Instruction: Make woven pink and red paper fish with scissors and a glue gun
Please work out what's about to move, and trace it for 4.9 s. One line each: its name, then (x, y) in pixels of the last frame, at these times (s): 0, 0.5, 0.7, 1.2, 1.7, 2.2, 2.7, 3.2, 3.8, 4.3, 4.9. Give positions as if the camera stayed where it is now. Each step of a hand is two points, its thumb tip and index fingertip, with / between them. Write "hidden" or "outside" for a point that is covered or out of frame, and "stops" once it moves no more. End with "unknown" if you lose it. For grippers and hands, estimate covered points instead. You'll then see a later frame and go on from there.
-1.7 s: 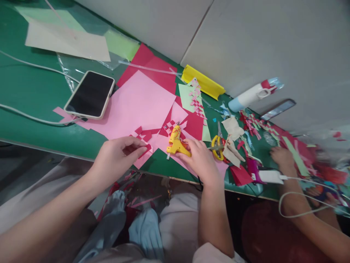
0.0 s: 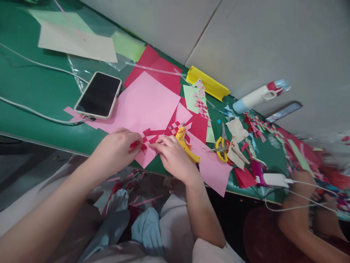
woven pink and red paper fish with long tail strips: (145, 140) (148, 142) (149, 142) (152, 139) (153, 138) (153, 138) (153, 138) (152, 138) (152, 137) (154, 136) (154, 134)
left hand: (138, 145)/(141, 146) (143, 143)/(143, 143) (146, 142)/(147, 142) (140, 147)/(145, 148) (143, 147)/(146, 147) (144, 149)/(148, 146) (142, 149)/(150, 143) (141, 151)/(149, 146) (141, 149)/(145, 149) (143, 145)/(145, 148) (172, 155)/(172, 142)
right hand: (162, 150)/(147, 146) (154, 145)/(150, 142) (153, 146)/(151, 144) (168, 142)/(163, 145) (165, 146)/(158, 146) (166, 148)/(160, 150) (164, 147)/(160, 149) (165, 147)/(159, 149) (164, 148)/(158, 149) (174, 144)/(170, 139) (182, 150)/(184, 144)

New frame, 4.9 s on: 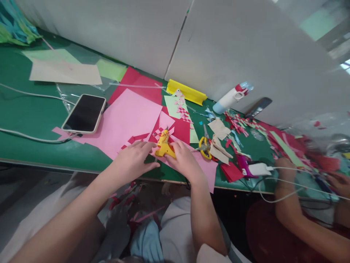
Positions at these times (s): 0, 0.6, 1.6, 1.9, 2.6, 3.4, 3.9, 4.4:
yellow glue gun: (164, 146) (162, 144) (162, 145) (162, 145) (161, 144) (173, 144) (168, 150) (167, 151)
left hand: (155, 159)/(155, 147) (155, 163)/(155, 152) (152, 163)/(152, 155) (152, 163)/(153, 154) (156, 162)/(154, 150) (144, 156)/(141, 148) (135, 146)/(134, 149) (136, 147)/(135, 150)
right hand: (166, 154)/(167, 147) (163, 155)/(164, 145) (162, 156)/(163, 145) (162, 156)/(163, 145) (163, 154)/(166, 143) (175, 154)/(172, 154) (172, 158)/(175, 166) (172, 159)/(177, 168)

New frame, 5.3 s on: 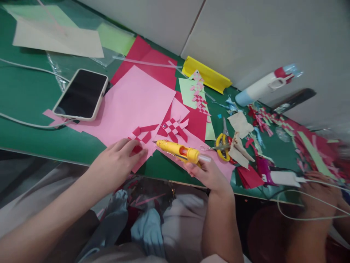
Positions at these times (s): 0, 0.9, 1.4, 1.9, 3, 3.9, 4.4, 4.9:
yellow glue gun: (179, 152) (155, 139) (153, 132) (157, 124) (176, 131) (185, 143) (206, 134) (203, 135)
woven pink and red paper fish with long tail strips: (142, 137) (138, 140) (136, 140) (135, 141) stops
left hand: (130, 158)/(144, 151) (131, 161)/(138, 158) (130, 161)/(138, 158) (130, 164)/(140, 156) (97, 151)/(99, 151) (128, 171)/(136, 164) (132, 172)/(145, 160) (127, 173)/(126, 174)
right hand: (184, 163)/(181, 164) (154, 157)/(157, 142) (149, 149)/(151, 138) (146, 141)/(152, 132) (166, 148)/(168, 144) (180, 159)/(182, 158) (197, 150)/(194, 149) (195, 151)/(194, 150)

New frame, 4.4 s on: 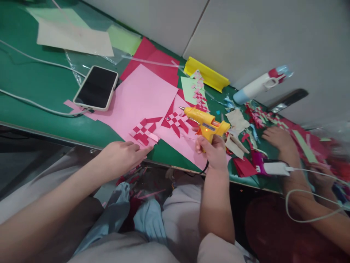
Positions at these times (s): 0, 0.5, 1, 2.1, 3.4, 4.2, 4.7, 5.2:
yellow glue gun: (206, 122) (203, 124) (197, 122) (171, 135) (170, 137) (172, 136) (176, 133) (172, 135)
left hand: (140, 156)/(151, 147) (136, 156)/(135, 158) (136, 136)/(135, 120) (134, 145)/(140, 144) stops
right hand: (197, 136)/(194, 137) (196, 137)/(194, 138) (190, 136)/(188, 135) (176, 143)/(174, 151) (174, 145)/(180, 157) (177, 145)/(176, 156) (182, 142)/(173, 149) (178, 143)/(171, 149)

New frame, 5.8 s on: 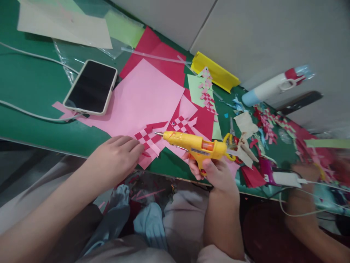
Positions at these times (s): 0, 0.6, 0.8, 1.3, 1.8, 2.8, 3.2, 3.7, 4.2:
left hand: (138, 155)/(140, 155) (138, 152)/(138, 154) (140, 151)/(140, 151) (147, 149)/(148, 149) (140, 145)/(142, 141) (139, 154)/(150, 146) stops

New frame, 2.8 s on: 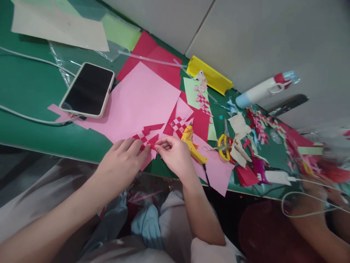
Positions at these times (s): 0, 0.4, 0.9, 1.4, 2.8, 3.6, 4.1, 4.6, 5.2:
left hand: (137, 156)/(147, 148) (138, 155)/(147, 148) (139, 155)/(147, 148) (139, 155)/(148, 148) (133, 157)/(140, 158) (132, 158)/(139, 159) (132, 158)/(138, 160) (126, 141)/(130, 139) (144, 143)/(139, 129)
right hand: (156, 146)/(156, 145) (156, 147)/(155, 146) (155, 147)/(155, 147) (156, 147)/(155, 146) (155, 147)/(151, 147) (157, 152)/(147, 142) (158, 152)/(147, 143) (163, 152)/(152, 148) (167, 148)/(159, 144)

